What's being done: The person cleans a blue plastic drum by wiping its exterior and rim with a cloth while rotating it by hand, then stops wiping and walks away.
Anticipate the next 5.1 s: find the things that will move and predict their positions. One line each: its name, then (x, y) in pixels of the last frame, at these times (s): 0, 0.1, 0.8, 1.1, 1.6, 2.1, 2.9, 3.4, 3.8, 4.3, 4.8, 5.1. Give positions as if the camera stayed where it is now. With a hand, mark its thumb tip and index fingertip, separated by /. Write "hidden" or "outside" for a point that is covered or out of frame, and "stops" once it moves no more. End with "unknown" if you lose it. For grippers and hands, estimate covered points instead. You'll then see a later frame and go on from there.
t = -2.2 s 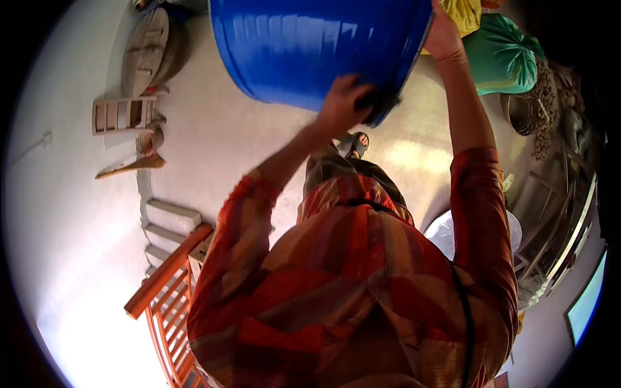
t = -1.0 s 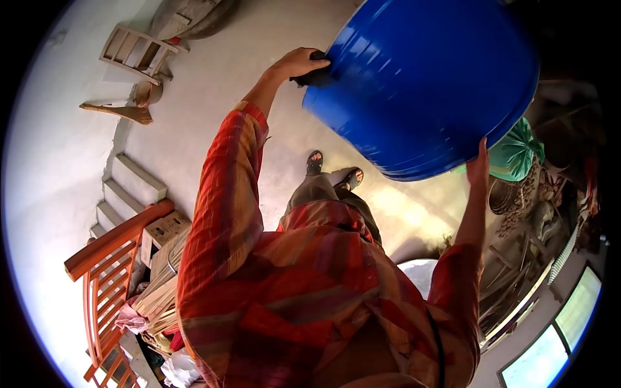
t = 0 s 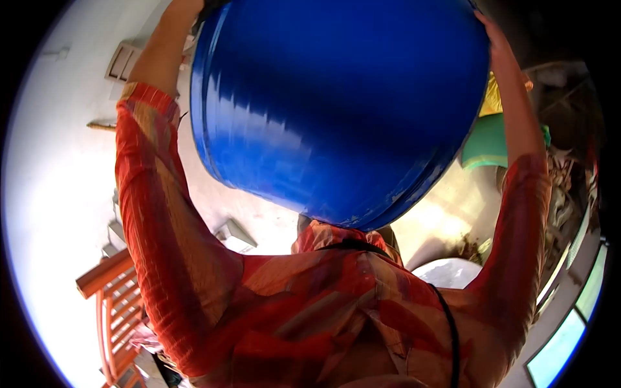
blue plastic drum: (340, 97) (336, 99) (329, 83) (318, 75) (306, 61) (296, 61) (304, 72) (319, 99) (323, 111) (289, 108) (301, 100) (309, 95)
dark cloth: (209, 8) (223, 4) outside outside (330, 146) (398, 15) (374, 101) (380, 125) (341, 174) (312, 162) (315, 208) (316, 143)
left hand: outside outside outside outside (345, 182)/(356, 159) (421, 53)/(423, 35) (387, 156)/(401, 130) (379, 136)/(377, 119) (348, 186)/(347, 177) (363, 157)/(345, 135) (327, 194)/(311, 191) (356, 140)/(341, 131)
right hand: (473, 15)/(464, 16) (465, 15)/(455, 18) (444, 35)/(427, 35) (428, 3)/outside outside outside outside (400, 63)/(376, 61) (413, 50)/(385, 50) (407, 64)/(377, 60) unknown

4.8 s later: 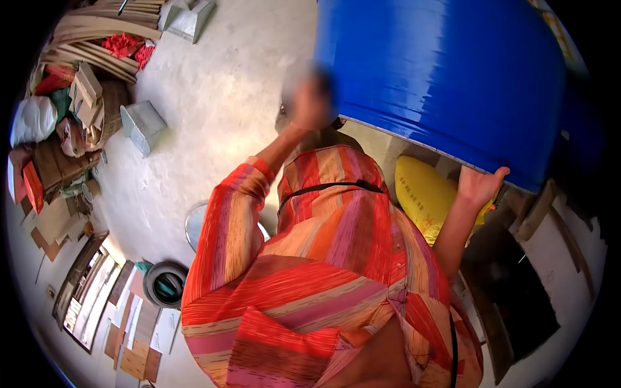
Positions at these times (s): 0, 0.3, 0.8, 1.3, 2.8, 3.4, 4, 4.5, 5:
blue plastic drum: (440, 64) (447, 73) (449, 79) (456, 83) (476, 99) (482, 107) (496, 111) (498, 112) (504, 83)
dark cloth: (315, 92) (424, 91) (416, 85) (440, 95) (427, 102) (410, 103) (443, 127) (479, 129) (525, 140)
left hand: (340, 102)/(336, 82) (435, 133)/(448, 120) (436, 146)/(459, 133) (448, 137)/(466, 129) (418, 133)/(446, 136) (401, 133)/(423, 134) (426, 148)/(451, 154) (453, 158)/(470, 164) (519, 184)/(532, 180)

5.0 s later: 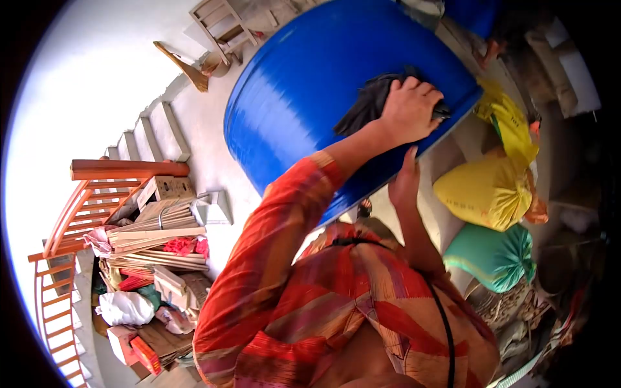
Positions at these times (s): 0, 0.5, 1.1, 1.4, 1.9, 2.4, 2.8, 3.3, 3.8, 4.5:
blue plastic drum: (335, 97) (345, 101) (347, 100) (342, 99) (370, 76) (385, 76) (393, 70) (419, 64) (437, 73) (435, 63)
dark cloth: (386, 99) (243, 118) (374, 25) (284, 58) (256, 63) (333, 16) (241, 77) (412, 24) (405, 25) (473, 96)
left hand: (433, 124)/(438, 102) (238, 105)/(232, 103) (400, 39)/(398, 27) (301, 70)/(296, 50) (281, 43)/(264, 46) (343, 24)/(335, 14) (249, 71)/(232, 78) (450, 52)/(440, 43) (405, 36)/(404, 31) (473, 100)/(465, 98)
right hand: (402, 149)/(400, 141) (377, 163)/(373, 147) (384, 172)/(384, 154) (454, 101)/(435, 96) (439, 97)/(428, 96) (455, 95)/(442, 96) (455, 93)/(441, 92) (449, 98)/(439, 102) (445, 110)/(427, 112) (442, 106)/(429, 107)

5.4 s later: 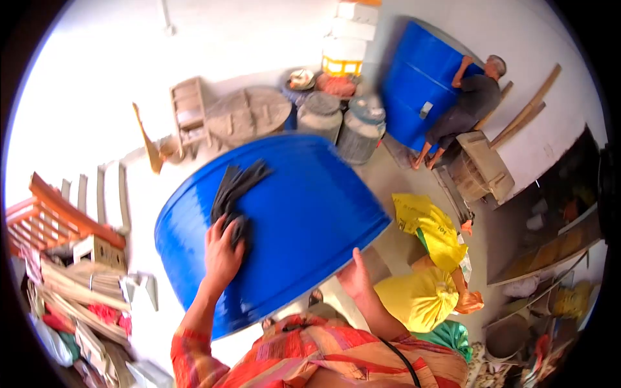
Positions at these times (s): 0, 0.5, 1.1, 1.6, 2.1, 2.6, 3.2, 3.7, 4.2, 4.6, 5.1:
blue plastic drum: (272, 225) (238, 264) (252, 245) (283, 235) (299, 226) (297, 229) (283, 228) (297, 236) (298, 225) (276, 229) (292, 211)
dark cloth: (234, 206) (226, 302) (236, 247) (185, 250) (198, 171) (190, 230) (263, 239) (253, 287) (275, 265) (282, 271) (274, 273)
left hand: (240, 242)/(236, 220) (225, 326)/(218, 310) (256, 252)/(256, 241) (184, 246)/(185, 245) (230, 170)/(226, 160) (192, 224)/(188, 220) (285, 258)/(280, 242) (264, 283)/(253, 274) (287, 290)/(280, 278) (302, 280)/(291, 266) (285, 276)/(275, 269)
right hand: (351, 251)/(340, 244) (325, 273)/(316, 268) (361, 239)/(354, 237) (392, 219)/(383, 218) (402, 219)/(394, 217) (410, 201)/(406, 200) (355, 238)/(350, 236) (359, 225)/(358, 221) (378, 215)/(375, 213) (321, 254)/(315, 253) (349, 216)/(347, 215)

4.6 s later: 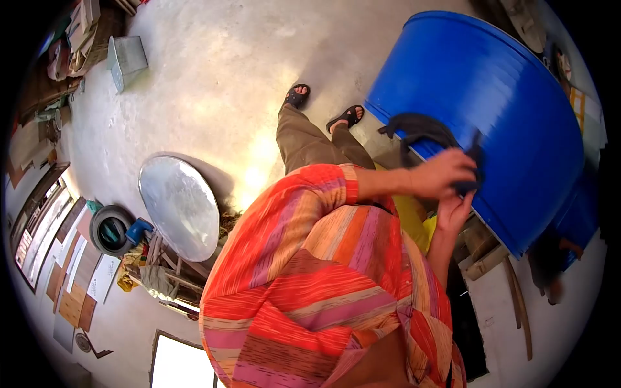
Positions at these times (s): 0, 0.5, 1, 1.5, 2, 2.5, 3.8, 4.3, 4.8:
blue plastic drum: (485, 116) (500, 126) (496, 127) (494, 137) (507, 145) (499, 143) (492, 160) (497, 164) (509, 165)
dark cloth: (451, 153) (412, 109) (495, 166) (384, 85) (519, 220) (404, 77) (499, 56) (570, 139) (521, 68)
left hand: (450, 187)/(469, 175) (416, 125)/(417, 108) (484, 205)/(502, 199) (389, 85)/(383, 79) (503, 229)/(521, 224) (413, 71)/(401, 65) (506, 58)/(497, 49) (561, 139)/(566, 138) (526, 68)/(522, 59)
right hand: (477, 194)/(471, 175) (511, 214)/(506, 200) (514, 224)/(510, 213) (514, 240)/(512, 228) (506, 232)/(507, 217) (506, 237)/(501, 226) (495, 251)/(484, 240) (490, 242)/(483, 234) (485, 230)/(481, 225)

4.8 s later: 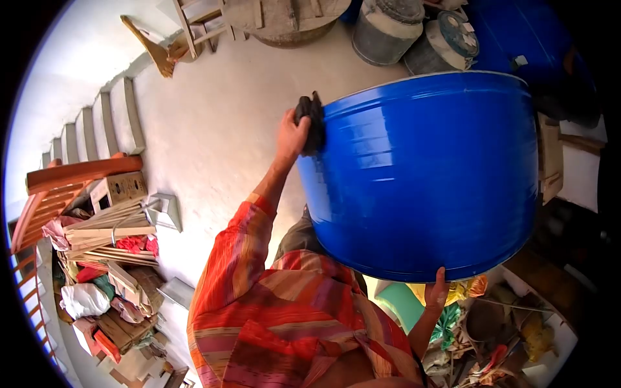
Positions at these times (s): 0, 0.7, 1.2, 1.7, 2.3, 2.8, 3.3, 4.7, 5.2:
blue plastic drum: (423, 177) (449, 174) (449, 175) (468, 181) (469, 175) (464, 177) (473, 199) (459, 231) (444, 287)
dark cloth: (310, 123) (404, 98) (346, 105) (517, 113) (482, 122) (526, 220) (468, 257) (350, 280) (479, 272)
left hand: (309, 118)/(304, 110) (402, 96)/(394, 83) (350, 93)/(342, 85) (530, 126)/(524, 104) (483, 131)/(487, 112) (527, 226)/(529, 211) (444, 266)/(469, 265) (348, 281)/(337, 268) (477, 281)/(484, 259)
right hand: (441, 269)/(446, 256) (445, 257)/(441, 249) (436, 263)/(439, 250) (417, 270)/(418, 259) (415, 268)/(413, 260) (402, 275)/(403, 265) (482, 251)/(474, 237) (447, 290)/(437, 290) (462, 271)/(495, 265)

